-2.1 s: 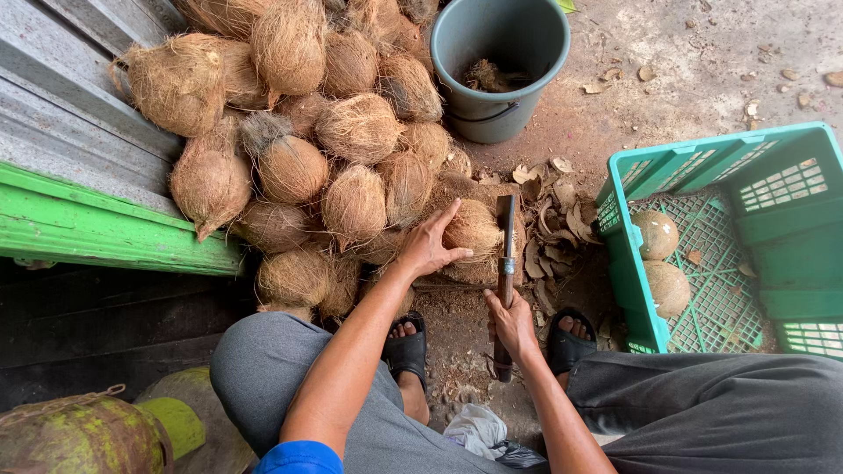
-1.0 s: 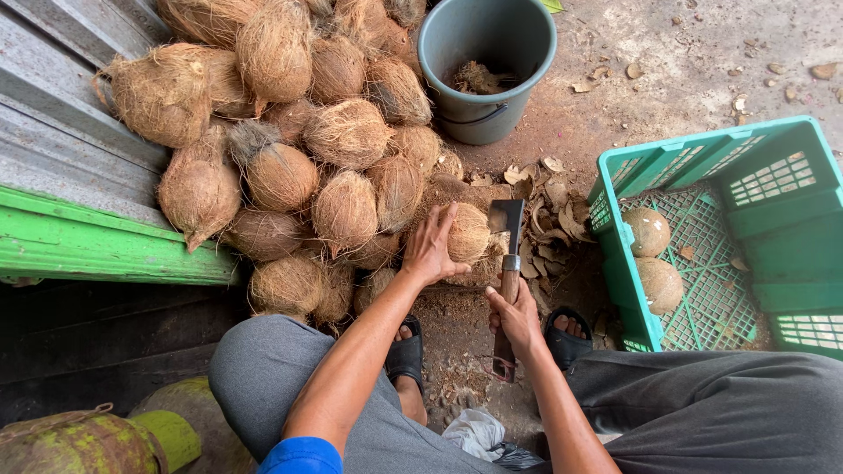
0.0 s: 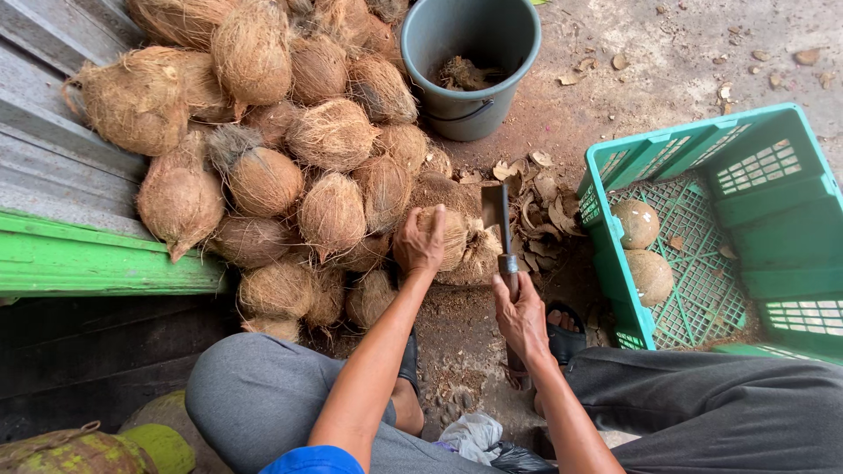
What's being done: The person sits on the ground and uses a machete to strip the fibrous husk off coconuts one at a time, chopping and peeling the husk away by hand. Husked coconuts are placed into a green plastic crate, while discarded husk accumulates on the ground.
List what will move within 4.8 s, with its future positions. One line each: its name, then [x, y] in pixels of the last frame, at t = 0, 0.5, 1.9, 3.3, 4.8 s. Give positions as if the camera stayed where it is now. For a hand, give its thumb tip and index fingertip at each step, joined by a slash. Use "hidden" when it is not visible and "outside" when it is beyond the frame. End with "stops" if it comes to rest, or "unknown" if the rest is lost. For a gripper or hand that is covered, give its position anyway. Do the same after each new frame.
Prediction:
machete with wooden handle: [508, 270] [502, 278] [478, 233] [478, 233] [497, 274]
brown fibrous coconut: [440, 238] [437, 242] [417, 263] [432, 235] [423, 247]
tuft of coconut husk: [481, 249] [481, 249] [454, 272] [483, 264] hidden
left hand: [438, 209]/[420, 212] [434, 209]/[423, 214] [434, 250]/[392, 228] [466, 247]/[422, 199] [427, 227]/[395, 223]
right hand: [495, 274]/[502, 290] [488, 286]/[494, 300] [455, 268]/[473, 230] [509, 292]/[518, 282] [489, 300]/[496, 296]

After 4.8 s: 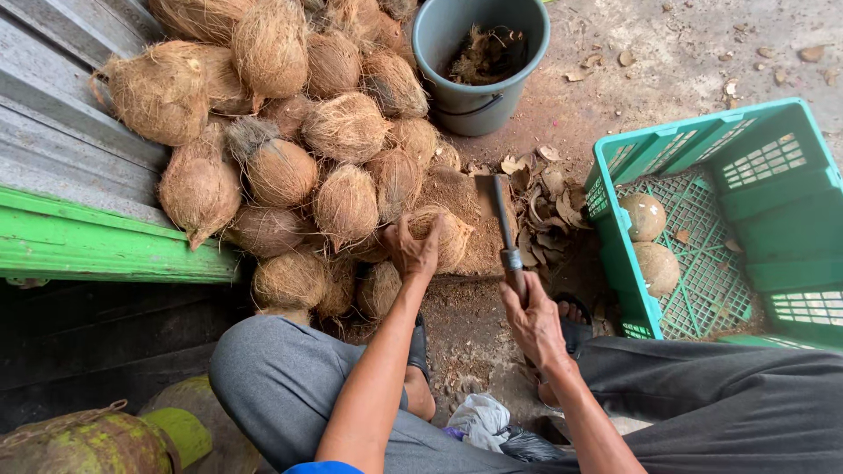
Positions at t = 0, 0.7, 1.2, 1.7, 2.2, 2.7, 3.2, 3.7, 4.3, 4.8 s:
machete with wooden handle: [511, 261] [513, 271] [519, 266] [533, 250] [540, 259] [509, 257] [519, 245] [514, 244] [517, 254] [511, 263]
brown fibrous coconut: [436, 238] [455, 238] [455, 235] [462, 231] [460, 237] [457, 234] [454, 223] [454, 219] [456, 224] [458, 230]
left hand: [441, 218]/[407, 216] [450, 206]/[440, 210] [445, 200]/[446, 210] [446, 201]/[446, 206] [450, 205]/[450, 222] [456, 204]/[446, 206] [440, 190]/[440, 207] [440, 185]/[442, 206] [444, 193]/[441, 209] [457, 195]/[450, 207]
right hand: [503, 287]/[510, 284] [503, 291]/[512, 296] [506, 284]/[517, 297] [516, 279]/[517, 281] [522, 272]/[522, 287] [503, 278]/[506, 282] [504, 267]/[512, 273] [499, 268]/[501, 268] [503, 271]/[503, 272] [496, 283]/[502, 289]

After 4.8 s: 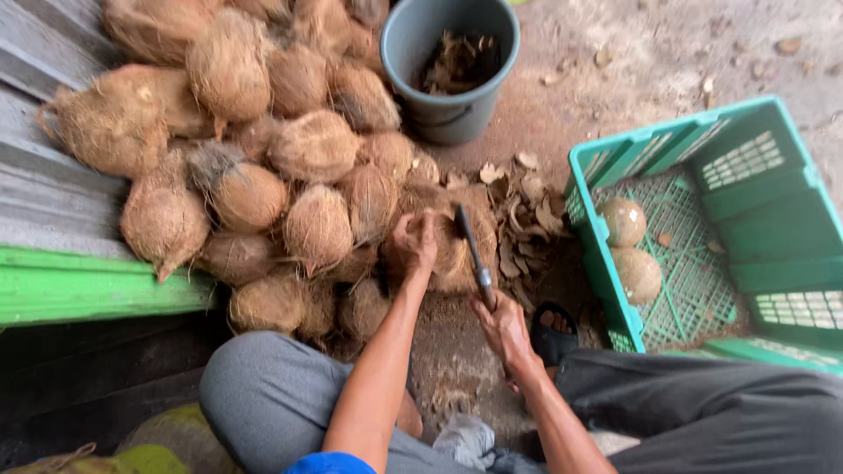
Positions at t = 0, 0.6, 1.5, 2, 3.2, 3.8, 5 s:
machete with wooden handle: [483, 279] [476, 281] [489, 268] [477, 278] [481, 281] [460, 285] [469, 281]
brown fibrous coconut: [431, 245] [428, 247] [423, 252] [418, 249] [413, 256] stops
left hand: [427, 210]/[422, 221] [413, 211]/[412, 220] [412, 225]/[411, 229] [414, 226]/[409, 225] [398, 235]/[402, 235] [404, 227]/[405, 229] [413, 237]/[410, 230]
right hand: [469, 300]/[476, 305] [463, 304]/[477, 321] [469, 290]/[485, 312] [462, 301]/[478, 322] [460, 302]/[458, 308] [454, 305]/[463, 318] [464, 308]/[474, 321]

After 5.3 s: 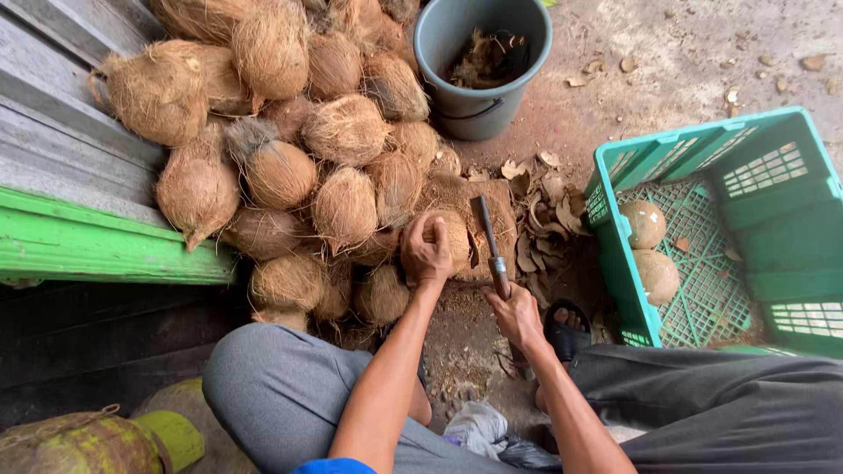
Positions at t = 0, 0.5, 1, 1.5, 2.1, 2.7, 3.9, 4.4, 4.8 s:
machete with wooden handle: [498, 267] [499, 273] [493, 272] [507, 272] [523, 249] [523, 253] [498, 265] [517, 272] [514, 254]
brown fibrous coconut: [439, 242] [444, 239] [443, 238] [433, 237] [442, 240] [449, 236] [441, 240] [445, 236] [451, 230]
left hand: [438, 221]/[433, 216] [450, 216]/[443, 215] [445, 215]/[441, 213] [424, 207]/[426, 209] [455, 217]/[438, 211] [450, 204]/[445, 222] [452, 224]/[430, 218] [439, 199]/[439, 216] [445, 199]/[445, 214]
right hand: [487, 289]/[500, 305] [489, 295]/[503, 307] [482, 293]/[493, 307] [501, 292]/[523, 301] [503, 272]/[509, 288] [500, 269]/[497, 280] [483, 285]/[498, 303] [502, 292]/[504, 302] [495, 272]/[503, 293]

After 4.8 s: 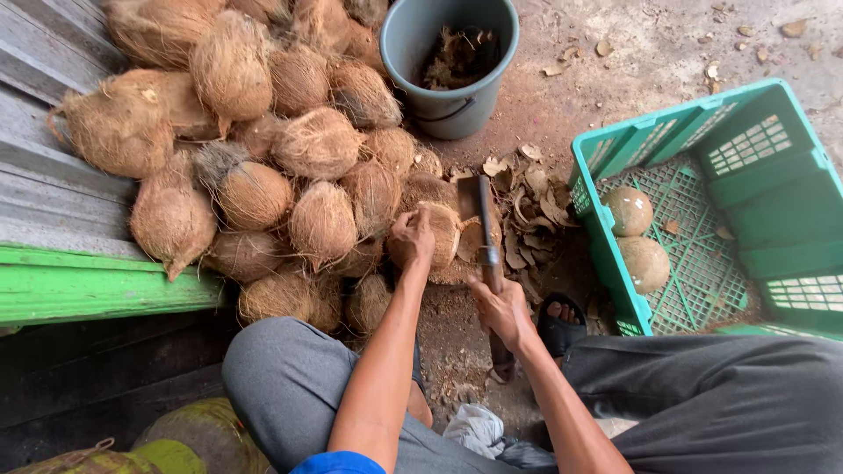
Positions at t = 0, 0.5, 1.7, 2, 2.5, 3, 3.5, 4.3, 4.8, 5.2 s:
machete with wooden handle: [489, 257] [508, 248] [501, 249] [487, 264] [493, 253] [492, 256] [482, 269] [498, 251] [507, 253] [487, 258]
left hand: [420, 205]/[422, 220] [420, 204]/[422, 224] [421, 203]/[423, 222] [427, 199]/[426, 216] [427, 200]/[427, 217] [426, 200]/[426, 220] [434, 220]/[420, 218] [421, 201]/[423, 218] stops
right hand: [471, 277]/[482, 298] [485, 274]/[490, 288] [484, 274]/[486, 288] [470, 278]/[478, 297] [473, 278]/[483, 297] [474, 276]/[481, 292] [470, 295]/[477, 308] [479, 276]/[481, 290] [484, 264]/[488, 285] [474, 269]/[485, 290]

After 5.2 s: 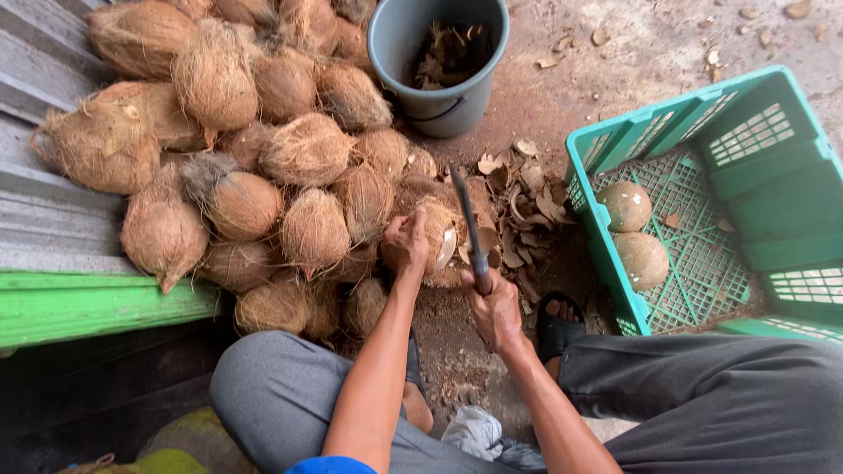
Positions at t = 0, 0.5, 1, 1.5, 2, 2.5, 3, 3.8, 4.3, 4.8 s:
machete with wooden handle: [479, 263] [487, 264] [488, 275] [485, 260] [503, 250] [476, 263] [506, 254] [499, 253] [479, 263] [483, 269]
left hand: [414, 206]/[415, 227] [411, 211]/[412, 224] [421, 215]/[412, 227] [421, 204]/[419, 228] [417, 202]/[417, 227] [435, 207]/[416, 222] [433, 216]/[419, 215] [430, 202]/[421, 213] [424, 205]/[418, 220] [451, 219]/[410, 205]
right hand: [466, 276]/[477, 296] [472, 290]/[484, 302] [473, 298]/[494, 314] [470, 284]/[477, 300] [480, 274]/[479, 286] [462, 285]/[476, 302] [483, 273]/[489, 290] [478, 276]/[475, 282] [465, 286]/[468, 299] [475, 292]/[485, 301]

